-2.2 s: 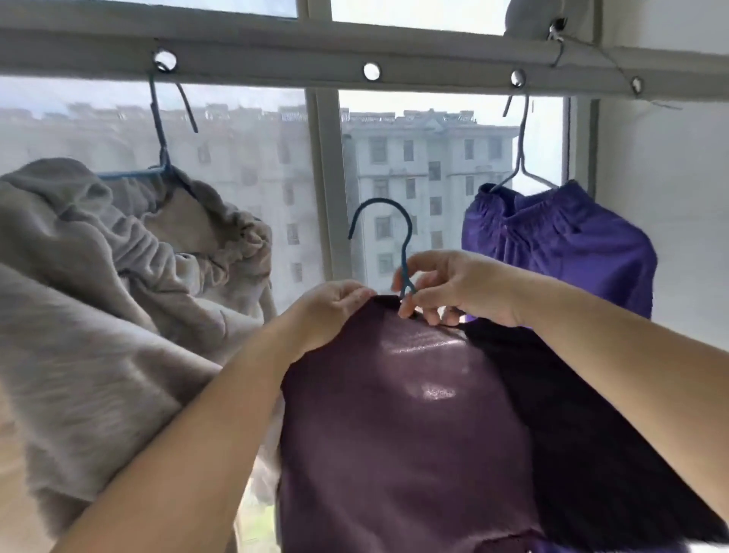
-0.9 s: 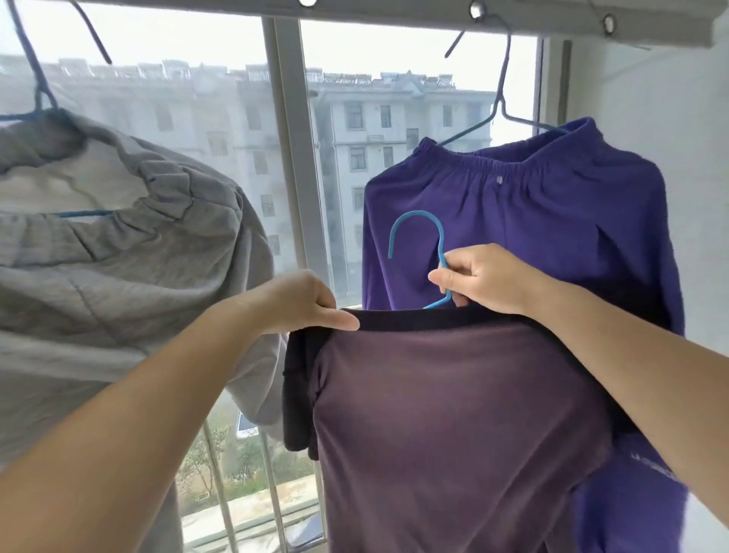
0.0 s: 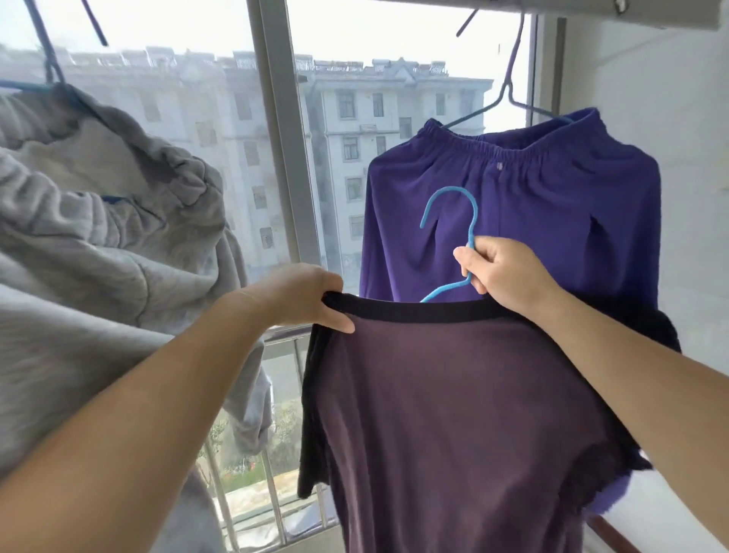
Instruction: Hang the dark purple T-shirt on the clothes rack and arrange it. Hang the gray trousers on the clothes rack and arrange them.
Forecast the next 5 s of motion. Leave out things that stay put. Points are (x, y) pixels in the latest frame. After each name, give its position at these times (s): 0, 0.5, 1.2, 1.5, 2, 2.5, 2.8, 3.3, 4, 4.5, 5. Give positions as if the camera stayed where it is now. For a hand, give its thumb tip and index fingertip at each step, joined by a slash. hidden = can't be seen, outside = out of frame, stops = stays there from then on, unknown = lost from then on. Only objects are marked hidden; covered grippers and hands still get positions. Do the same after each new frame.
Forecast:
dark purple T-shirt with blue hanger: (461, 428) (446, 433) (441, 429) (429, 435) (380, 421) (375, 400) (385, 370) (382, 296) (367, 305) (372, 357) (372, 357)
light gray drawstring trousers with hanger: (102, 291) (102, 291) (102, 291) (102, 291) (102, 291) (102, 291) (102, 291) (102, 291) (102, 291) (102, 291) (173, 320)
left hand: (355, 325)/(324, 310) (346, 331)/(325, 320) (332, 305)/(351, 288) (348, 312)/(335, 321) (342, 281)/(340, 291) (322, 261)/(327, 270) (322, 233)/(319, 194) (300, 181)/(244, 141) (305, 170)/(295, 142) (2, 85)/outside (17, 51)/(69, 49)
right hand: (457, 248)/(468, 276) (457, 242)/(464, 272) (439, 254)/(448, 283) (441, 246)/(442, 273) (414, 248)/(414, 262) (426, 267)/(433, 279) (427, 214)/(425, 217) (428, 94)/(424, 114) (381, 102)/(385, 93) (203, 164)/(194, 164) (163, 82)/(176, 143)

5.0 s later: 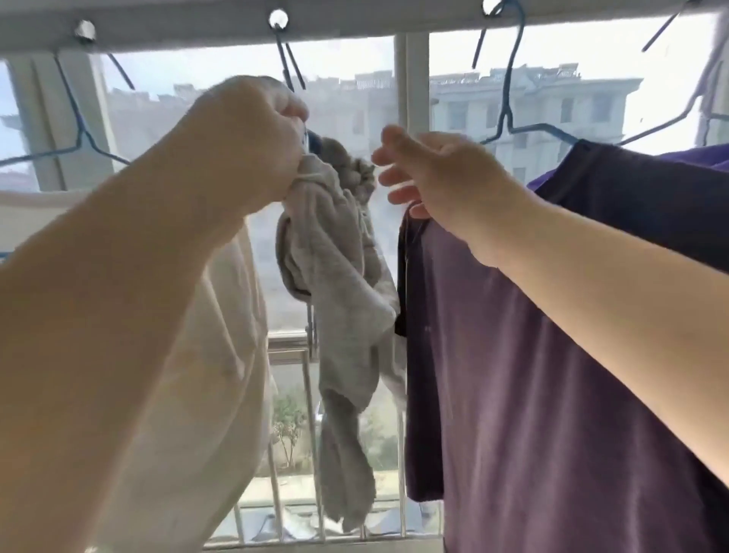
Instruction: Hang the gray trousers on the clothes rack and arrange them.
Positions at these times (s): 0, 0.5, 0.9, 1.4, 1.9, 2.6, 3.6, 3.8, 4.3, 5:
light gray drawstring trousers with hanger: (339, 314) (377, 305) (396, 306) (407, 292) (426, 299) (410, 309) (401, 310) (404, 318) (434, 338) (425, 327)
left hand: (298, 118)/(322, 111) (262, 157)/(281, 135) (283, 145)/(301, 148) (345, 160)/(341, 179) (318, 114)/(335, 168) (277, 196)/(257, 187) (253, 178)/(250, 167) (246, 193)/(255, 204) (253, 234)/(260, 249) (243, 160)/(261, 166)
right hand: (379, 131)/(370, 175) (388, 125)/(383, 135) (308, 125)/(319, 147) (327, 100)/(349, 118) (344, 91)/(361, 101) (342, 99)/(348, 138) (324, 107)/(328, 140) (324, 105)/(328, 141) (348, 98)/(355, 139) (352, 95)/(376, 133)

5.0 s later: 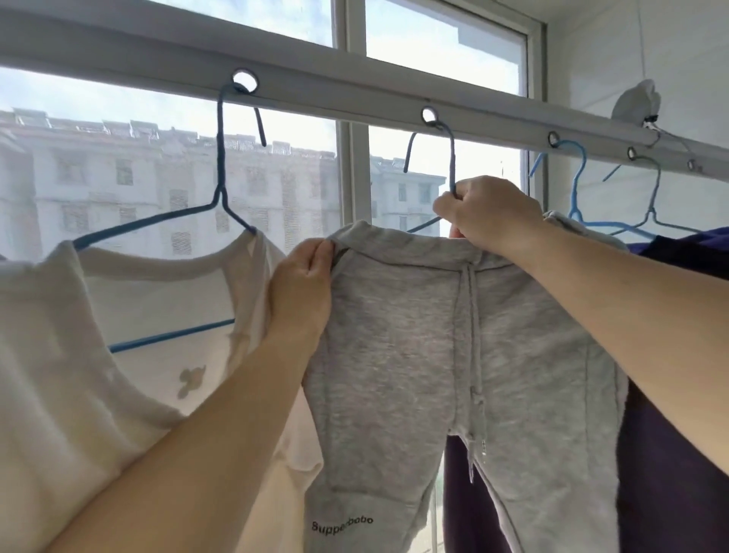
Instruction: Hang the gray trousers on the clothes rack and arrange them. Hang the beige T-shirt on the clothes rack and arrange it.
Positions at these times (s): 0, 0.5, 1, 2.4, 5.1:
light gray drawstring trousers with hanger: (461, 382) (446, 386) (432, 396) (417, 385) (396, 435)
beige Mickey T-shirt with hanger: (102, 439) (102, 439) (102, 439) (102, 439) (139, 428)
left hand: (325, 236)/(346, 243) (302, 230)/(310, 260) (374, 214)/(375, 207) (385, 206)/(383, 230) (192, 221)/(170, 256)
right hand: (438, 194)/(450, 223) (424, 199)/(436, 224) (410, 194)/(418, 230) (482, 241)/(489, 248) (256, 202)/(299, 247)

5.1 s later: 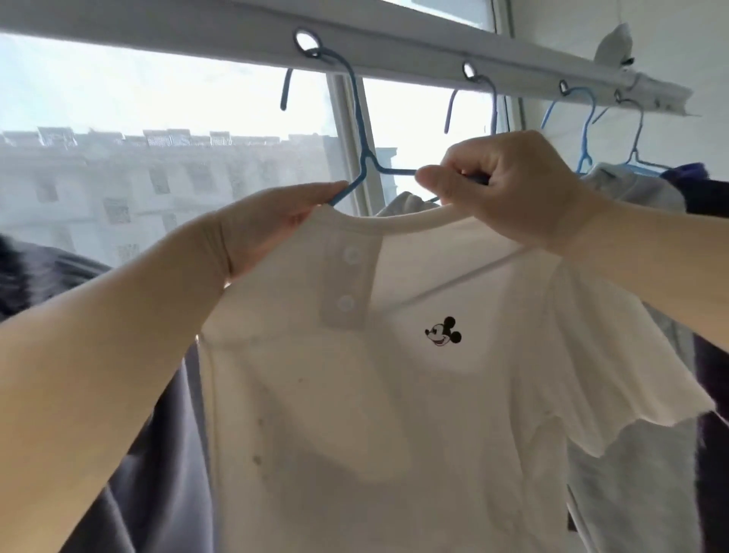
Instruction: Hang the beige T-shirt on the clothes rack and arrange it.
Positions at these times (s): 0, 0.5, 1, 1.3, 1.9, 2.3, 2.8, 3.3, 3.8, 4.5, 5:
beige Mickey T-shirt with hanger: (393, 393) (433, 380) (424, 366) (419, 364) (391, 378) (399, 378) (399, 395) (411, 399) (445, 397) (437, 417) (425, 404)
right hand: (420, 166)/(459, 205) (448, 155)/(476, 187) (454, 170)/(475, 199) (438, 183)/(469, 203) (420, 190)/(434, 213) (417, 188)/(433, 215) (402, 194)/(435, 224) (409, 197)/(444, 224) (434, 180)/(452, 207) (528, 208)/(506, 217) (543, 132)/(527, 148)

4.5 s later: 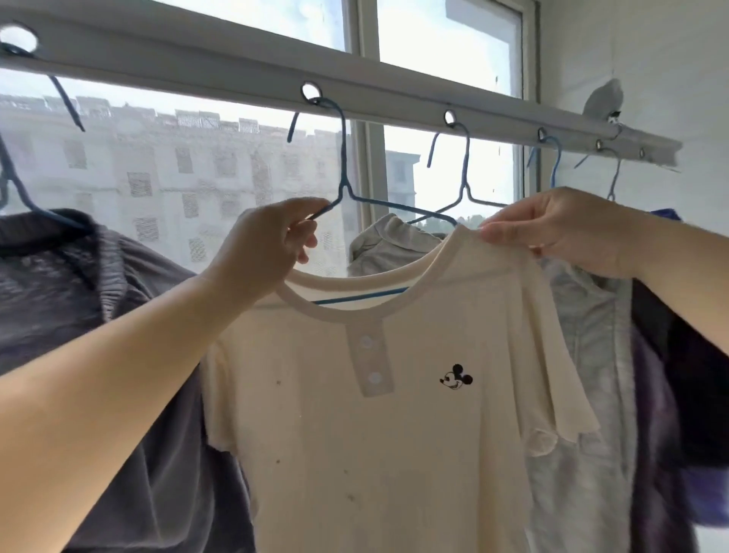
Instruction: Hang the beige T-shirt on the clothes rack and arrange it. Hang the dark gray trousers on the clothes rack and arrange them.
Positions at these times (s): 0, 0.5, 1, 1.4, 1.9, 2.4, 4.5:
beige Mickey T-shirt with hanger: (382, 410) (371, 397) (332, 410) (364, 419) (364, 477) stops
dark gray trousers with hanger: (142, 445) (142, 445) (142, 445) (142, 445) (142, 445) outside (69, 454)
left hand: (311, 219)/(331, 197) (283, 222)/(305, 208) (281, 220)/(304, 206) (280, 222)/(295, 180) (151, 178)/(156, 147) outside/(10, 172) (76, 202)/(78, 271)
right hand: (480, 237)/(467, 242) (500, 173)/(490, 183) (461, 264)/(449, 253) (419, 232)/(413, 205) (356, 234)/(344, 194) (174, 248)/(161, 233) (71, 174)/(118, 212)

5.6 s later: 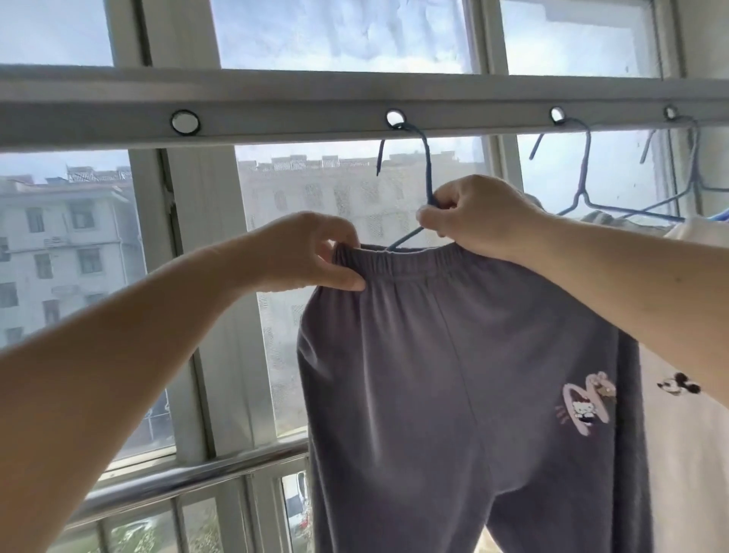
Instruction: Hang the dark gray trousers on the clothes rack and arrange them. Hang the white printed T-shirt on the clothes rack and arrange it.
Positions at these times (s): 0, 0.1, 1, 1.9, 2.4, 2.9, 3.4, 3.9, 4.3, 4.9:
dark gray trousers with hanger: (473, 399) (477, 403) (490, 405) (431, 403) (437, 413) (456, 422) (428, 482) (428, 482) hidden hidden
left hand: (363, 285)/(361, 268) (360, 284)/(373, 250) (402, 239)/(419, 229) (337, 251)/(341, 232) (312, 303)/(319, 285) (315, 309)/(311, 270) (260, 394)/(251, 331) outside outside outside
right hand: (415, 206)/(432, 225) (421, 207)/(438, 227) (539, 233)/(539, 261) (467, 256)/(466, 258) (473, 256)/(472, 256) (467, 265)/(478, 224) (300, 385)/(302, 343) outside outside outside

